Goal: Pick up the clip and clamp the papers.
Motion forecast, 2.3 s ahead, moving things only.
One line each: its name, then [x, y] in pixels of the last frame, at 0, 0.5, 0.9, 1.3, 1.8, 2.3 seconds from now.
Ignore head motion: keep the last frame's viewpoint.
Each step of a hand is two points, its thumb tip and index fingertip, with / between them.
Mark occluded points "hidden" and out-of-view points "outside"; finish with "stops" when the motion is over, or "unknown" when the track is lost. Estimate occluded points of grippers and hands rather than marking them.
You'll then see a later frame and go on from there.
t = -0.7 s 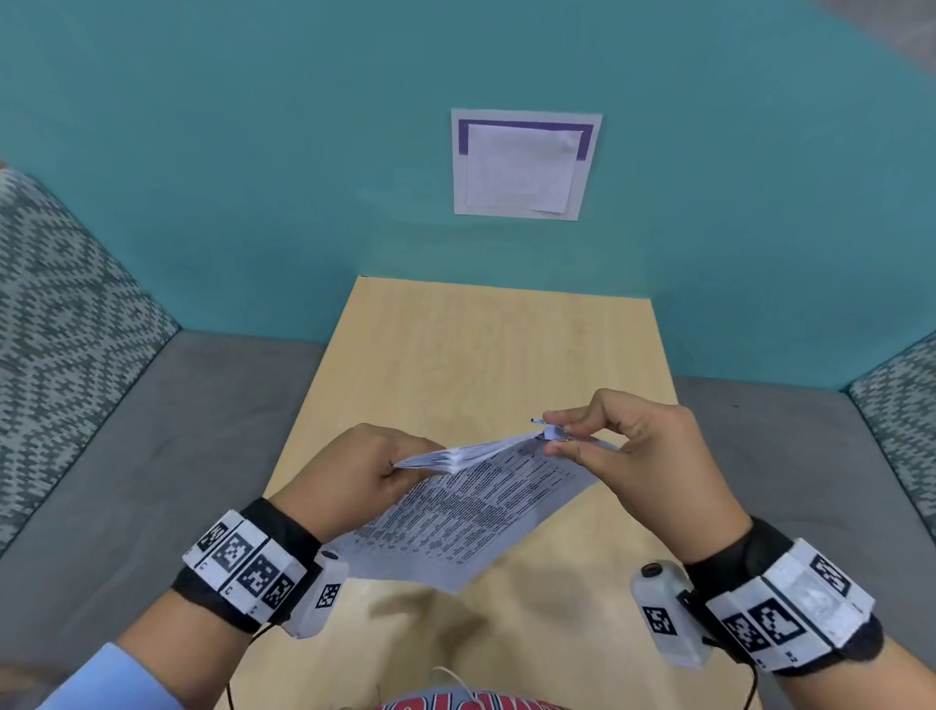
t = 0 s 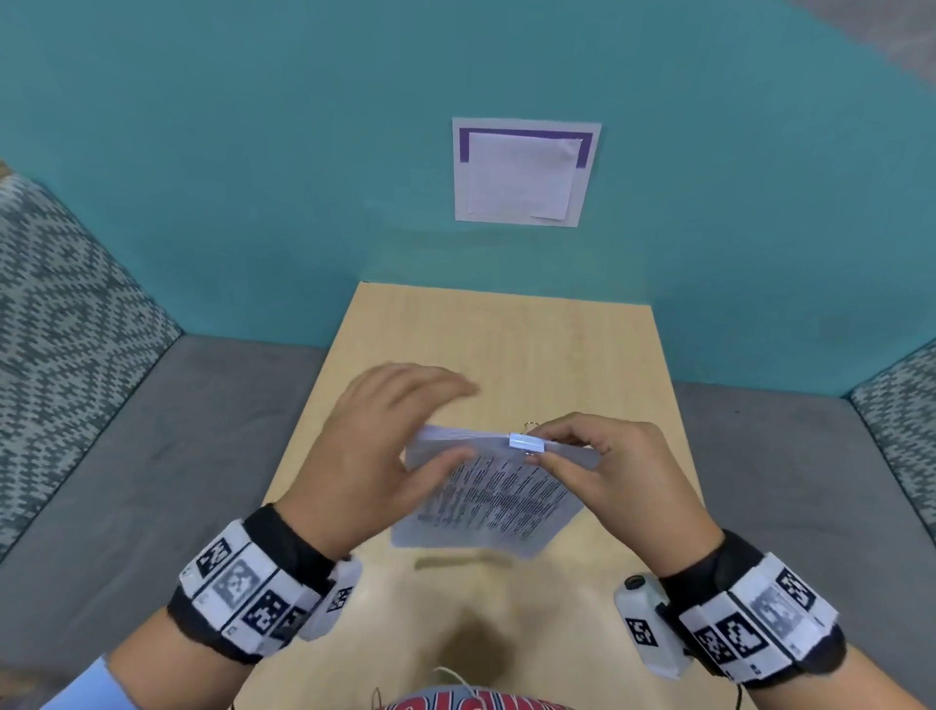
stack of printed papers: [490, 493] [536, 513] [506, 540] [504, 545] [489, 458] [498, 472]
light blue binder clip: [526, 442] [529, 447] [515, 452] [508, 455] [499, 355] [507, 376]
left hand: [476, 454]/[476, 395] [515, 443]/[530, 430] [541, 465]/[480, 481] [516, 486]/[464, 470] [416, 365]/[428, 360] [443, 485]/[449, 466]
right hand: [535, 460]/[530, 451] [543, 457]/[542, 449] [529, 461]/[531, 463] [524, 457]/[528, 459] [602, 442]/[591, 418] [547, 474]/[544, 454]

